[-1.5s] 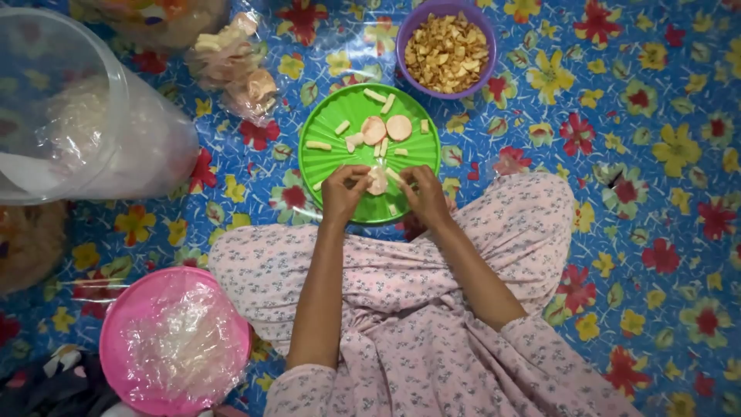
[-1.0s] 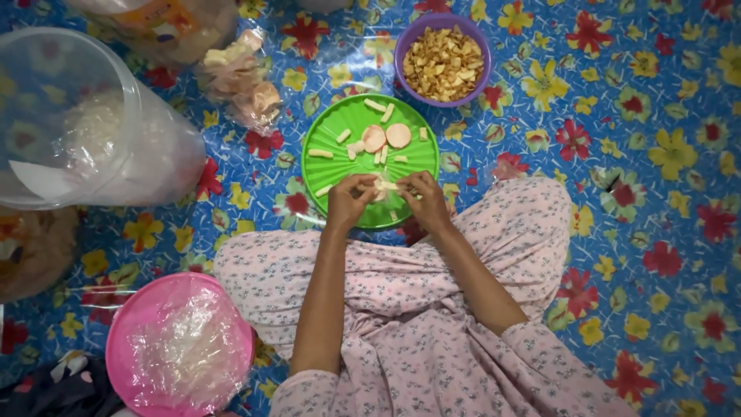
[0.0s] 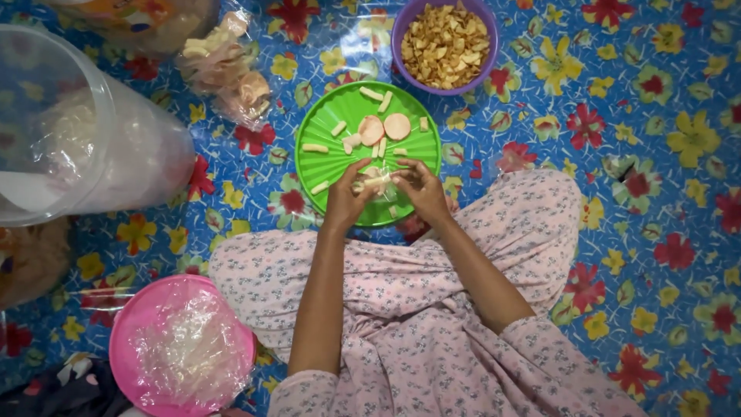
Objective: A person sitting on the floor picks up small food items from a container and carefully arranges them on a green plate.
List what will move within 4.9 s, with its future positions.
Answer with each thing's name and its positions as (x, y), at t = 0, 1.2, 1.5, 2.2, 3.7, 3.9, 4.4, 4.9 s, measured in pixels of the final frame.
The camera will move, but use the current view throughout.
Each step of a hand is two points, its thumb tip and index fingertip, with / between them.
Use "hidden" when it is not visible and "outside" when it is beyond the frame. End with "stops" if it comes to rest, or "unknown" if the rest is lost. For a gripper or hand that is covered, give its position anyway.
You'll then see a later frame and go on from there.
small clear bag of snack sticks: (376, 186) (350, 179) (333, 175) (339, 174) (372, 184) (370, 185) (380, 181) (378, 186)
pale yellow snack stick: (382, 147) (382, 147) (382, 147) hidden (389, 181) (392, 179) (386, 178) (379, 181)
left hand: (379, 190)/(370, 158) (361, 178)/(355, 164) (338, 171)/(331, 158) (346, 171)/(339, 158) (374, 188)/(375, 172) (375, 191)/(370, 159) (379, 187)/(375, 171) (382, 191)/(377, 179)
right hand: (395, 180)/(399, 160) (400, 179)/(405, 165) (395, 172)/(394, 164) (387, 165)/(388, 161) (397, 184)/(396, 178) (397, 181)/(396, 175) (392, 182)/(395, 172) (394, 181)/(395, 169)

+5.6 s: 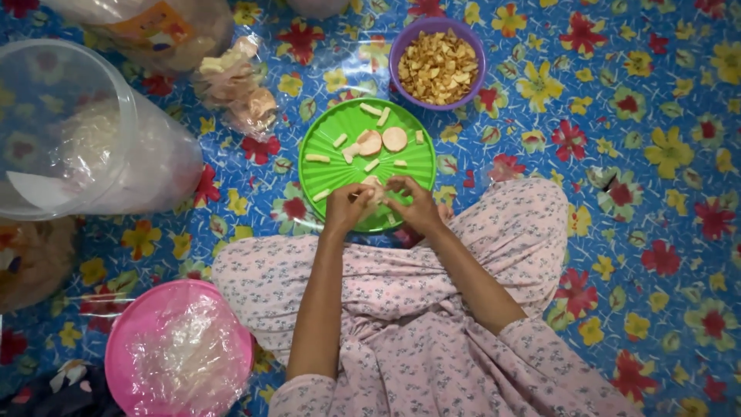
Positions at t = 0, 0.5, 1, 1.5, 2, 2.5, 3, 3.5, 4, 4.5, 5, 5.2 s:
large clear plastic tub: (93, 133) (93, 133) (93, 133) (93, 133) (93, 133) (93, 133) (93, 133) (93, 133) (41, 135) (67, 165) (102, 186) (100, 197)
small clear bag of snack sticks: (374, 197) (375, 198) (377, 200) (376, 201) (376, 202) (380, 209) (288, 103) (218, 71) stops
left hand: (372, 195)/(372, 190) (374, 195)/(375, 189) (377, 196)/(377, 189) (377, 197)/(372, 194) (371, 193)/(366, 197) (372, 198)/(370, 194) (265, 112)/(247, 94) (249, 136)/(246, 124) (135, 157)/(102, 140) (165, 202)/(147, 184) (155, 197)/(113, 170) (156, 198)/(112, 169)
right hand: (383, 202)/(390, 180) (381, 204)/(384, 179) (382, 200)/(383, 194) (379, 199)/(379, 196) (384, 196)/(390, 199) (397, 186)/(395, 197) (397, 189)/(394, 186) (391, 190)/(389, 187) stops

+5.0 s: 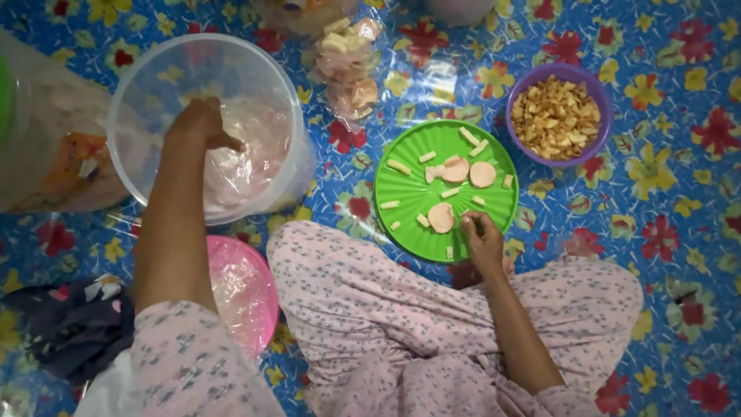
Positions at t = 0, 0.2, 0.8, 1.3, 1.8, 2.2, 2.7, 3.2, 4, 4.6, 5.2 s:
large clear plastic tub: (211, 130) (210, 141) (210, 141) (210, 141) (210, 141) (210, 141) (210, 141) (210, 141) (210, 141) (161, 118) (189, 127)
crumpled bunch of clear plastic bags: hidden hidden hidden hidden hidden hidden hidden (225, 168) (361, 210) (315, 178) (315, 178)
left hand: (245, 152)/(214, 113) (242, 152)/(213, 111) (230, 150)/(230, 112) (219, 152)/(225, 135) (230, 158)/(225, 137) (244, 184)/(239, 147) (268, 200)/(264, 149) (213, 159)/(221, 146) (356, 196)/(344, 186) (304, 170)/(276, 160) (366, 137)/(339, 122)

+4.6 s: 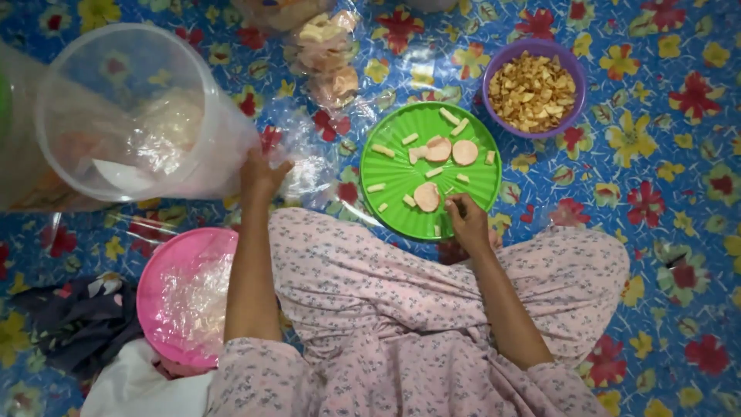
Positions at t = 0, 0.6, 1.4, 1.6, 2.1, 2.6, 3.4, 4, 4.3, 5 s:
large clear plastic tub: (145, 118) (174, 121) stops
small clear plastic bag: hidden (363, 112) (370, 116) (373, 110) (424, 186) (429, 204) (432, 205) (418, 199) (418, 201) (435, 210)
left hand: (290, 161)/(263, 154) (350, 126)/(323, 113) (376, 154)/(373, 135) (387, 150)/(382, 133) (407, 182)/(406, 177) (413, 202)/(416, 198) (427, 208)/(429, 200) (395, 177)/(395, 173) (392, 178)/(392, 171) (433, 215)/(430, 208)
right hand: (448, 203)/(448, 200) (444, 205)/(445, 202) (444, 203)/(445, 200) (448, 203)/(447, 199) (460, 191)/(456, 181) (446, 205)/(448, 192) (437, 198)/(441, 196) (438, 217)/(442, 202) (437, 211)/(436, 205) (438, 202)/(442, 204)

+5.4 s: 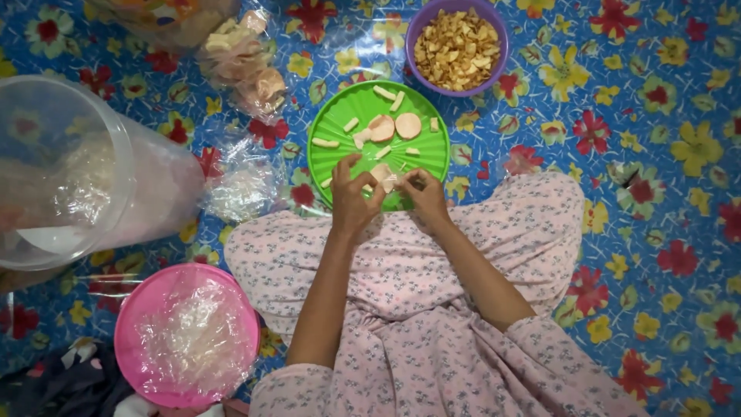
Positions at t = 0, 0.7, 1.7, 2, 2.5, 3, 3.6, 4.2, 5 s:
small clear plastic bag: (390, 188) (385, 188) (388, 185) (384, 190) (369, 171) (370, 173) (383, 186) stops
round pink cracker: (381, 176) (381, 176) (381, 176) (381, 176) (383, 179) (399, 169) (386, 179) stops
left hand: (380, 186)/(374, 186) (385, 189)/(380, 188) (376, 193)/(368, 167) (380, 196)/(374, 181) (366, 182)/(358, 172) (366, 182)/(359, 173) (377, 192)/(370, 172) (386, 199)/(380, 166) (382, 196)/(383, 177)
right hand: (395, 184)/(402, 182) (390, 191)/(384, 183) (403, 196)/(391, 188) (393, 205)/(386, 198) (391, 183)/(394, 173) (402, 177)/(409, 173) (396, 185)/(396, 179) (400, 182)/(403, 172) (393, 191)/(395, 183)

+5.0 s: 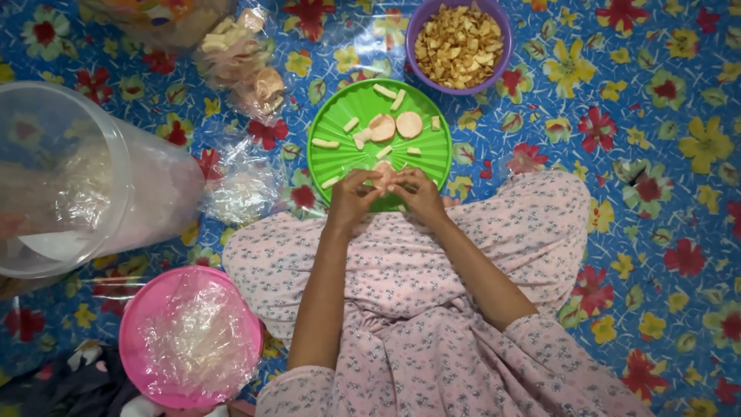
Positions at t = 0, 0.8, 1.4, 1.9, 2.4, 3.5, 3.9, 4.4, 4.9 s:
left hand: (380, 194)/(380, 175) (370, 182)/(358, 156) (373, 179)/(366, 169) (364, 173)/(364, 168) (360, 176)/(360, 172) (374, 193)/(365, 170) (373, 181)/(359, 167) (372, 176)/(356, 156) (382, 193)/(376, 166)
right hand: (391, 189)/(393, 181) (400, 182)/(405, 179) (392, 190)/(393, 186) (389, 189)/(393, 179) (390, 188)/(395, 184) (399, 178)/(402, 177) (398, 178)/(401, 178) (402, 169)/(403, 169) (401, 180)/(404, 178)

